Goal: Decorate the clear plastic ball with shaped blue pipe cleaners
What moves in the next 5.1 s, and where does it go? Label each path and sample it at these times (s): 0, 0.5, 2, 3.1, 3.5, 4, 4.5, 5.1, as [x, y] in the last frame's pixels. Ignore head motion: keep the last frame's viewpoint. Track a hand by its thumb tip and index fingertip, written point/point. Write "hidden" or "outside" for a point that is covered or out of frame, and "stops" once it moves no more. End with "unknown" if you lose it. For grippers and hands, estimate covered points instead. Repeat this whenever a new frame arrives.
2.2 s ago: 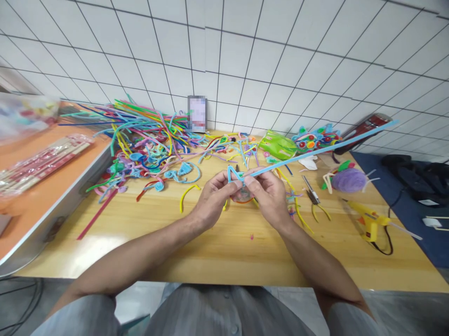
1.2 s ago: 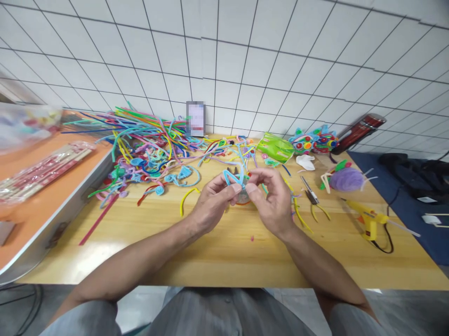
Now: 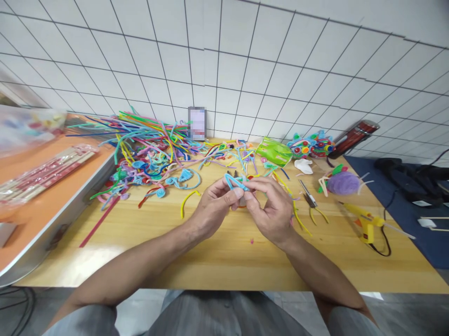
light blue pipe cleaner: [237, 183] [240, 184] [242, 186] [241, 185] [238, 180] [242, 186] [249, 191] [251, 197]
left hand: [245, 190]/[241, 190] [242, 190]/[244, 191] [244, 186]/[236, 184] [245, 189]/[242, 184] [241, 184]/[237, 181] [241, 187]/[238, 184] [251, 199]/[246, 192] [256, 205]/[247, 201]
right hand: [247, 191]/[240, 185] [249, 187]/[246, 183] [244, 190]/[248, 180] [245, 188]/[242, 185] [246, 184]/[243, 176] [246, 199]/[246, 195] [250, 198]/[253, 206] [252, 200]/[257, 207]

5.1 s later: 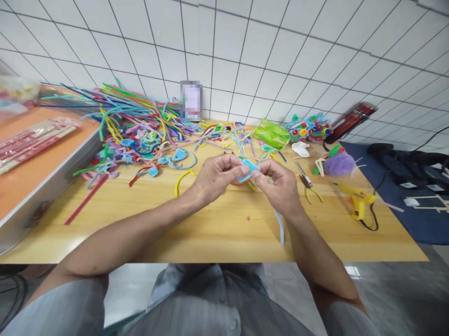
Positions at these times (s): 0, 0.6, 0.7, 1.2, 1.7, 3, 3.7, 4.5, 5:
light blue pipe cleaner: [250, 167] [246, 159] [247, 154] [253, 167] [247, 173] [239, 173] [236, 169] [238, 170] [240, 172]
left hand: [256, 172]/[246, 171] [250, 161]/[239, 160] [248, 157]/[237, 157] [250, 162]/[245, 168] [251, 185]/[241, 184] [238, 175]/[235, 181] [236, 160]/[238, 170] [238, 162]/[237, 172] [238, 166]/[237, 173]
right hand: [251, 171]/[256, 179] [274, 169]/[274, 170] [270, 169]/[272, 169] [256, 165]/[255, 163] [247, 173]/[246, 171] [241, 174]/[238, 173] [241, 180]/[234, 172] [245, 173]/[245, 175] [242, 177]/[243, 184]

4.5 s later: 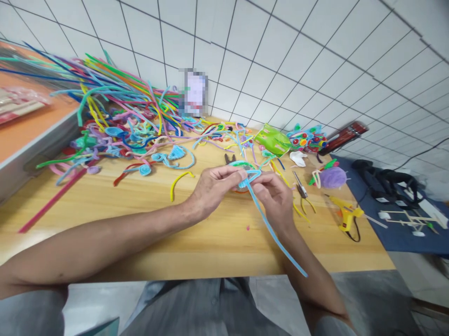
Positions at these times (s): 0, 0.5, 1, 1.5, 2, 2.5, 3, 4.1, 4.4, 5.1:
left hand: [252, 173]/[247, 182] [250, 176]/[246, 183] [250, 174]/[247, 182] [255, 184]/[246, 184] [253, 180]/[245, 186] [251, 176]/[241, 183] [251, 178]/[245, 186] [248, 191]/[239, 196] [247, 179]/[239, 183] [251, 177]/[240, 184]
right hand: [255, 183]/[254, 186] [250, 187]/[251, 195] [247, 187]/[249, 192] [248, 187]/[253, 194] [247, 189]/[252, 194] [256, 182]/[256, 177] [252, 186]/[250, 186] [252, 184]/[253, 186] [248, 189]/[245, 188] [247, 190]/[239, 187]

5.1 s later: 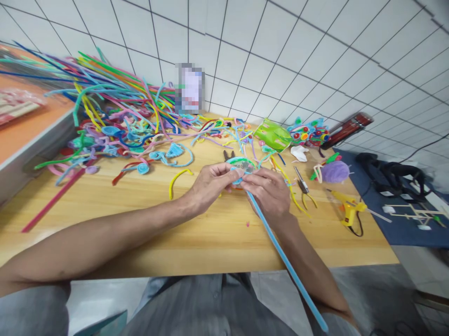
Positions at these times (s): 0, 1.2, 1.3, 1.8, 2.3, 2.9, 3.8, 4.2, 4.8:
light blue pipe cleaner: [241, 181] [251, 172] [253, 170] [253, 176] [256, 182] [255, 179] [249, 174] stops
left hand: [249, 173]/[238, 181] [253, 165]/[246, 173] [254, 165]/[247, 173] [252, 176]/[250, 168] [246, 184]/[247, 185] [266, 184]/[251, 184] [255, 171]/[246, 175] stops
right hand: [246, 187]/[236, 184] [255, 174]/[255, 181] [256, 175]/[257, 183] [254, 181]/[260, 187] [265, 174]/[260, 189] [256, 180]/[255, 177] [253, 185]/[250, 184] [251, 186]/[246, 186] [248, 179]/[252, 188]

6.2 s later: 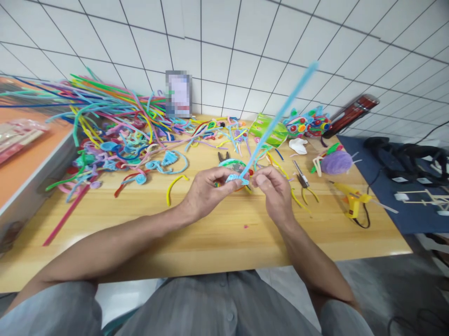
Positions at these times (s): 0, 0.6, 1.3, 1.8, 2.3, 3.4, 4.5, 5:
left hand: [242, 182]/[241, 185] [248, 192]/[241, 193] [245, 178]/[240, 181] [246, 184]/[242, 180] [244, 178]/[242, 177] [236, 190]/[245, 187] [246, 181]/[243, 180] [245, 182]/[243, 179]
right hand: [254, 176]/[252, 181] [244, 185]/[243, 175] [243, 189]/[236, 189] [244, 188]/[238, 189] [248, 184]/[248, 183] [241, 188]/[249, 195] [245, 189]/[240, 186] [245, 187]/[240, 185]

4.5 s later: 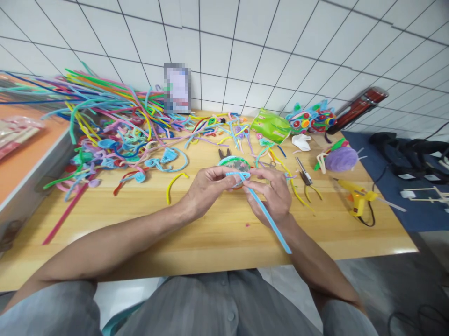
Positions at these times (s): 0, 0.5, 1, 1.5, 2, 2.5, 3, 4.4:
left hand: [248, 179]/[244, 178] [246, 180]/[245, 176] [247, 179]/[242, 179] [243, 174]/[241, 179] [244, 189]/[248, 172] [239, 186]/[245, 186] [246, 188]/[245, 190] [246, 179]/[243, 179]
right hand: [247, 187]/[241, 184] [246, 185]/[242, 183] [246, 185]/[237, 183] [241, 183]/[243, 189] [245, 182]/[252, 188] [249, 179]/[250, 194] [248, 183]/[247, 183] [243, 185]/[245, 188]

